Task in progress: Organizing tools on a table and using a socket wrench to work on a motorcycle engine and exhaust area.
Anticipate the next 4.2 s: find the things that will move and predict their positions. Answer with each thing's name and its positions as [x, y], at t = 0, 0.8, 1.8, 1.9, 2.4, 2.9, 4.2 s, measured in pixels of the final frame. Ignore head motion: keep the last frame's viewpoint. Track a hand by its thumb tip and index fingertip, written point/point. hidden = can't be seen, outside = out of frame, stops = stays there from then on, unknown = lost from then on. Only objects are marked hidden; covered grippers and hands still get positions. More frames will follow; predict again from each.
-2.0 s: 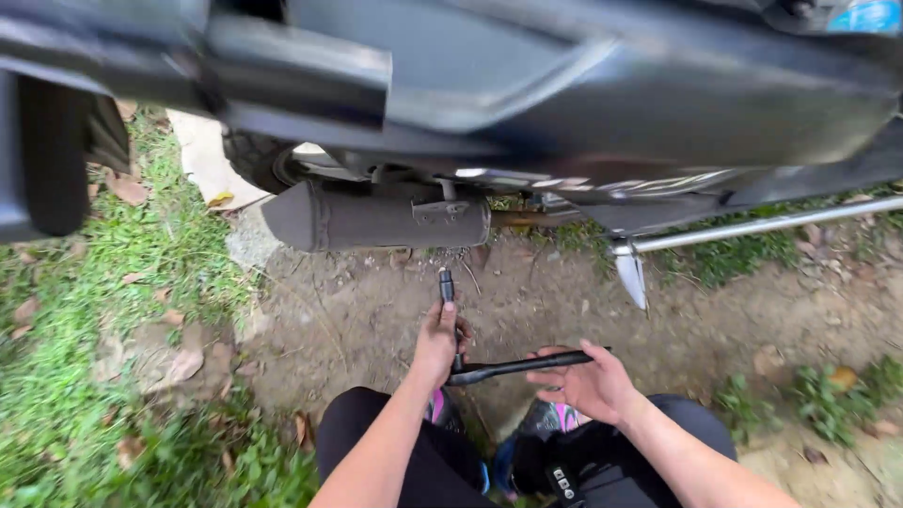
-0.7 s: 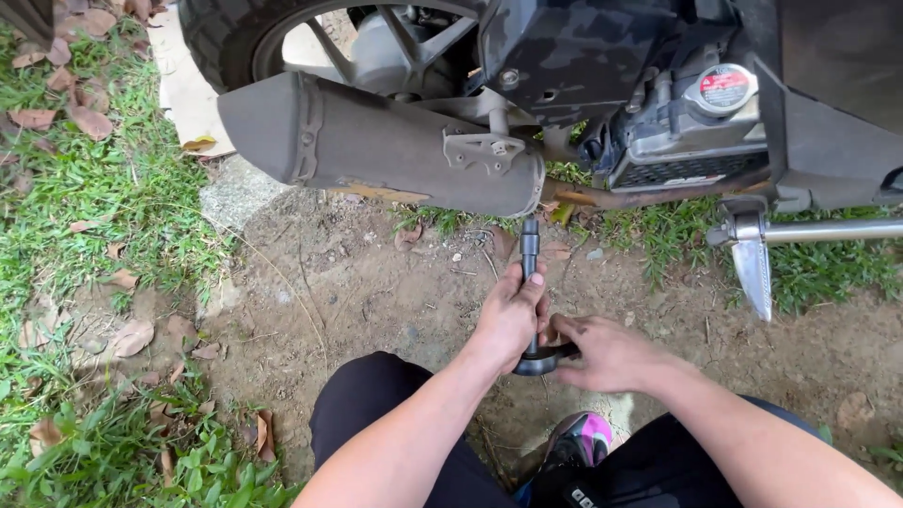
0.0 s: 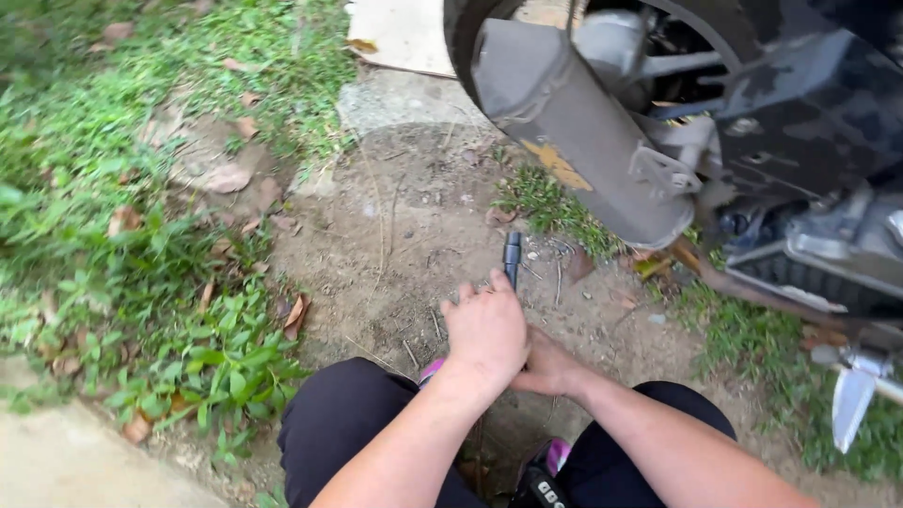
left hand: [526, 328]/[494, 280] [519, 325]/[523, 321] outside outside unknown
right hand: [504, 363]/[519, 326] [480, 281]/[498, 263] unknown

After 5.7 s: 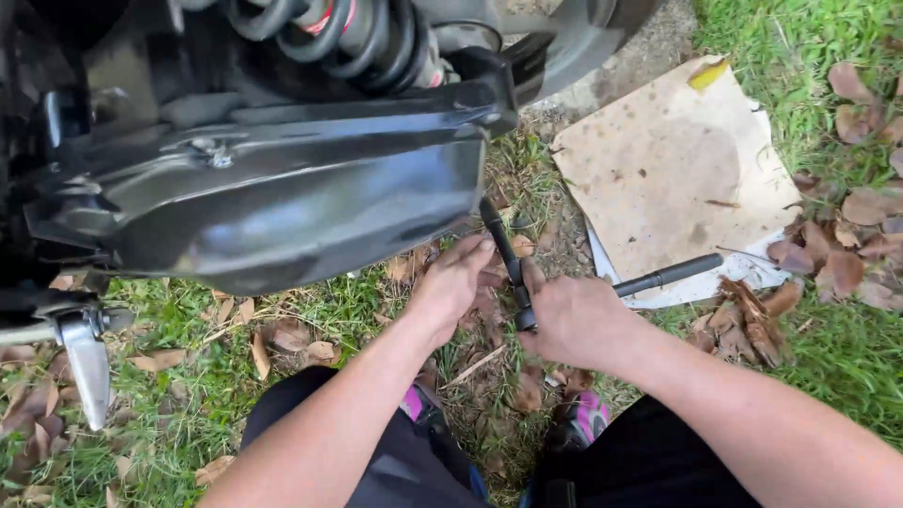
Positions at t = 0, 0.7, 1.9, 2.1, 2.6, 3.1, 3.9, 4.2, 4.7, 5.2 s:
black socket wrench with extension: [522, 299] [513, 243] [468, 222] [454, 229] [450, 222] [457, 248] [475, 246] [488, 235] [497, 233] [507, 229]
left hand: [488, 252]/[495, 246] [501, 195]/[501, 198] [469, 205]/[477, 199] [459, 211]/[470, 206] [451, 214]/[458, 219] [451, 215]/[460, 218] [448, 215]/[461, 213] [482, 226]/[467, 231] [478, 206]/[482, 228] [469, 208]/[478, 227]
right hand: [521, 351]/[534, 285] [513, 281]/[522, 230] [480, 270]/[486, 206] [476, 255]/[466, 212] [467, 255]/[461, 207] [473, 277]/[465, 207] [491, 259]/[507, 241] [495, 252]/[518, 235] [530, 243]/[551, 231] [538, 237]/[557, 227]

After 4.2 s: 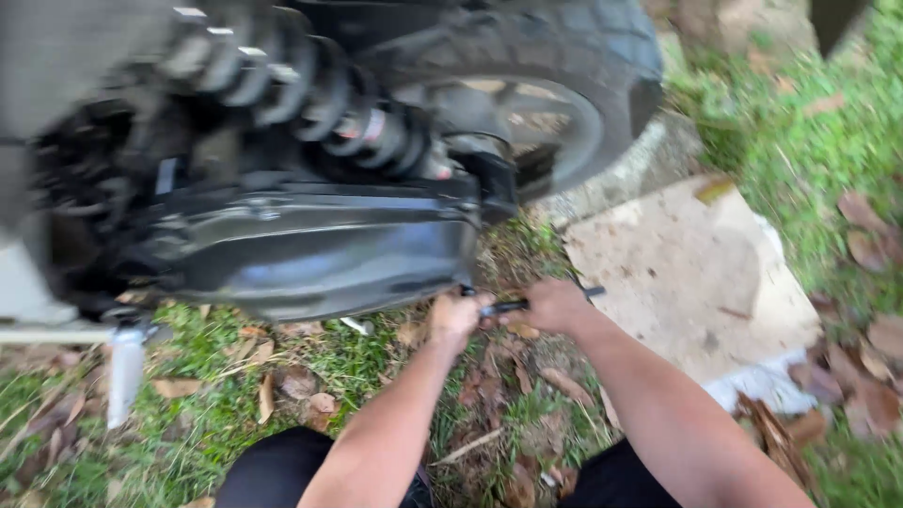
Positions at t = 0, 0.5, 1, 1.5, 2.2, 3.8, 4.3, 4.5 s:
black socket wrench with extension: [501, 306] [511, 307] [522, 304] [516, 303] [515, 351] hidden hidden hidden
left hand: [496, 297]/[482, 300] [495, 278]/[497, 299] [487, 279]/[494, 299] [492, 266]/[503, 295] [512, 332]/[504, 345] unknown
right hand: [506, 323]/[532, 311] [542, 320]/[565, 312] [551, 316]/[572, 309] [561, 323]/[580, 308] [580, 343]/[583, 335] unknown

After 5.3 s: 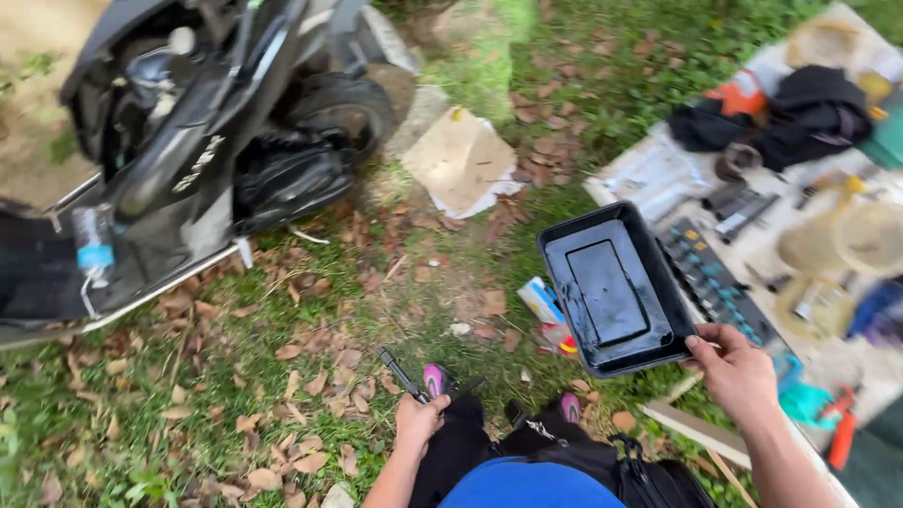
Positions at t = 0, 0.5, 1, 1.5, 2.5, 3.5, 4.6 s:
black socket wrench with extension: [419, 397] [340, 314] [367, 235] [370, 240] [368, 212] stops
black rectangular plastic tray: [617, 289] [429, 231] [394, 203] [366, 185] [364, 178] stops
left hand: [445, 393]/[424, 399] [362, 308]/[344, 314] [370, 246]/[371, 235] [378, 245]/[378, 244] [354, 197]/[363, 195] [346, 199]/[353, 197] [348, 197]/[355, 196]
right hand: [691, 337]/[691, 336] [485, 229]/[483, 227] [427, 188]/[425, 191] [378, 171]/[378, 169] [410, 198]/[412, 193] [397, 202]/[400, 197] [399, 202]/[400, 197]

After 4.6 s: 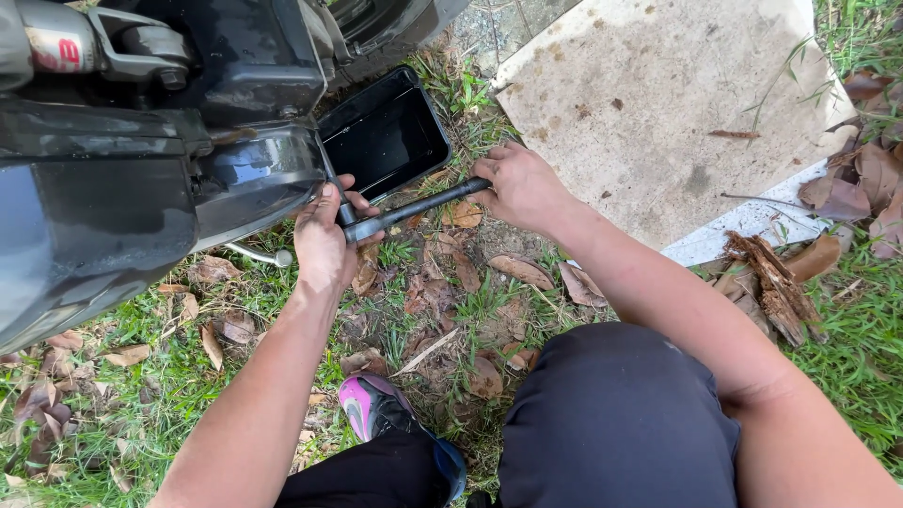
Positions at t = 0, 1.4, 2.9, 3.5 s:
black socket wrench with extension: [370, 226] [415, 218] [379, 221] [370, 224]
left hand: [327, 186]/[352, 181] [357, 193]/[385, 213] [341, 196]/[353, 194] [349, 189]/[360, 181]
right hand: [472, 199]/[479, 184] [469, 216]/[503, 198] [450, 205]/[479, 186] [453, 202]/[480, 187]

